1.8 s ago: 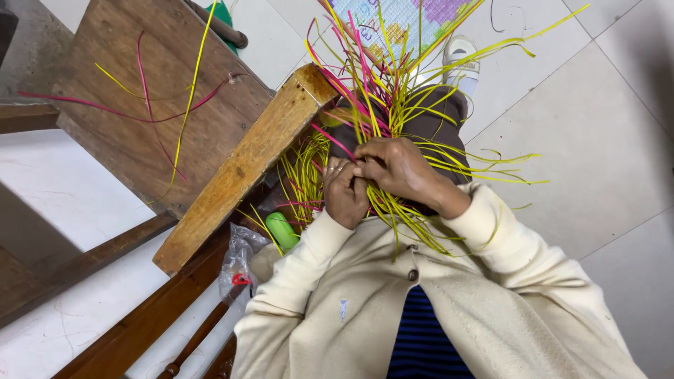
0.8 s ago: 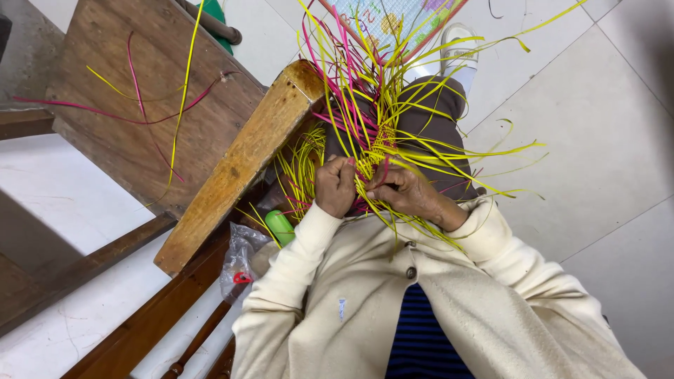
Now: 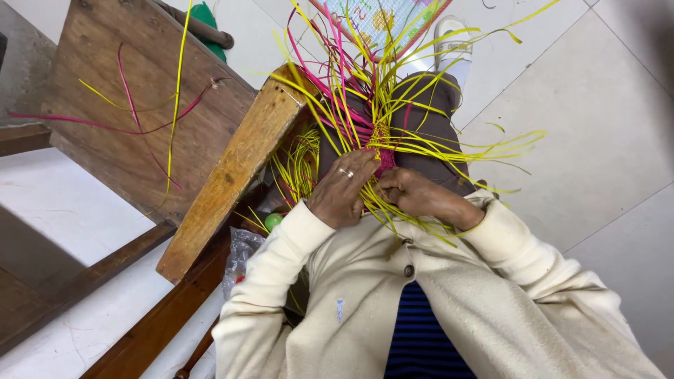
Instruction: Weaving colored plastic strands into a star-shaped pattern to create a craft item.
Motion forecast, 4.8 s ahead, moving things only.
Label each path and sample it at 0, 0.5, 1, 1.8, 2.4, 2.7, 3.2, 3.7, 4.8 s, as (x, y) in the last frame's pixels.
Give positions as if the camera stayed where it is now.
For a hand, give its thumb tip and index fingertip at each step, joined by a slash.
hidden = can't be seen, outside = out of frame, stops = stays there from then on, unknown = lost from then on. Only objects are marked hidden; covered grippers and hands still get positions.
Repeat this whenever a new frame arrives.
yellow and pink woven plastic strand craft: (374, 164) (362, 168) (362, 167) (350, 170) (353, 171) (354, 171) (353, 170) (352, 170) (345, 168)
left hand: (355, 192)/(379, 161) (334, 142)/(346, 150) (330, 141)/(342, 147) (315, 142)/(326, 148) (322, 149)/(333, 154) (320, 147)/(332, 152) (322, 146)/(333, 151) (316, 146)/(329, 151) (306, 151)/(319, 152)
right hand: (385, 193)/(376, 200) (386, 166)/(377, 155) (377, 159)/(374, 149) (358, 159)/(361, 158) (353, 158)/(363, 159) (362, 165)/(362, 157) (365, 154)/(365, 149) (360, 155)/(360, 160) (352, 161)/(360, 164)

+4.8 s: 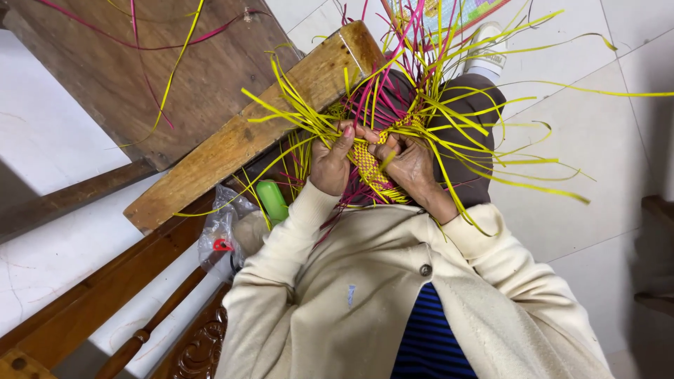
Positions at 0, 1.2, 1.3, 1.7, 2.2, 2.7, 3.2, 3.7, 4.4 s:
yellow and pink woven plastic strand craft: (376, 156) (399, 161) (398, 163) (393, 158) (394, 156) (392, 157) (384, 160) (386, 163) (390, 160)
left hand: (348, 128)/(360, 133) (382, 232)/(395, 176) (344, 201)/(365, 162) (359, 164)/(360, 162) (375, 162)/(376, 154) (376, 161)/(379, 159) (323, 157)/(334, 168) (344, 179)/(341, 179) (368, 161)/(369, 157)
right hand: (379, 148)/(386, 154) (390, 201)/(376, 191) (405, 212)/(387, 205) (397, 202)/(391, 193) (389, 183)/(395, 165) (391, 163)/(392, 145) (392, 167)/(385, 158) (392, 165)/(389, 160) (395, 166)/(397, 164)

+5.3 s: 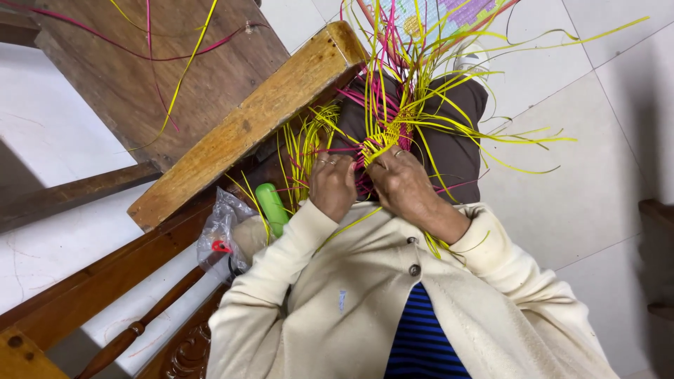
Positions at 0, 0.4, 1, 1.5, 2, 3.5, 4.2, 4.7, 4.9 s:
yellow and pink woven plastic strand craft: (381, 147) (381, 150) (383, 153) (392, 152) (397, 154) (386, 147) (385, 147) (386, 145) (389, 141)
left hand: (355, 163)/(353, 163) (361, 163)/(368, 162) (366, 162)/(367, 161) (378, 170)/(382, 161) (379, 163)/(379, 158) (369, 160)/(368, 152) (368, 157)/(372, 154) stops
right hand: (372, 175)/(370, 177) (374, 171)/(377, 170) (391, 168)/(387, 175) (400, 170)/(395, 178) (407, 169)/(401, 176) (390, 168)/(382, 176) (378, 163)/(378, 155) (381, 159)/(378, 160) (374, 185)/(371, 190)

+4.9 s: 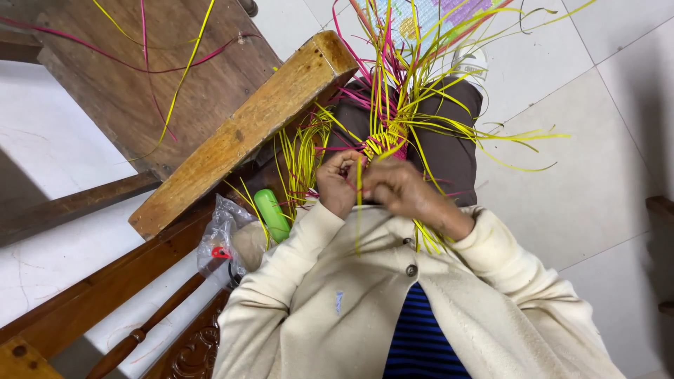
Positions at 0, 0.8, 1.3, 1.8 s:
left hand: (362, 160)/(363, 159) (359, 160)/(370, 163) (363, 161)/(368, 163) (377, 163)/(368, 154)
right hand: (366, 192)/(363, 197) (368, 161)/(358, 153) (370, 152)/(362, 154) (383, 152)/(380, 152)

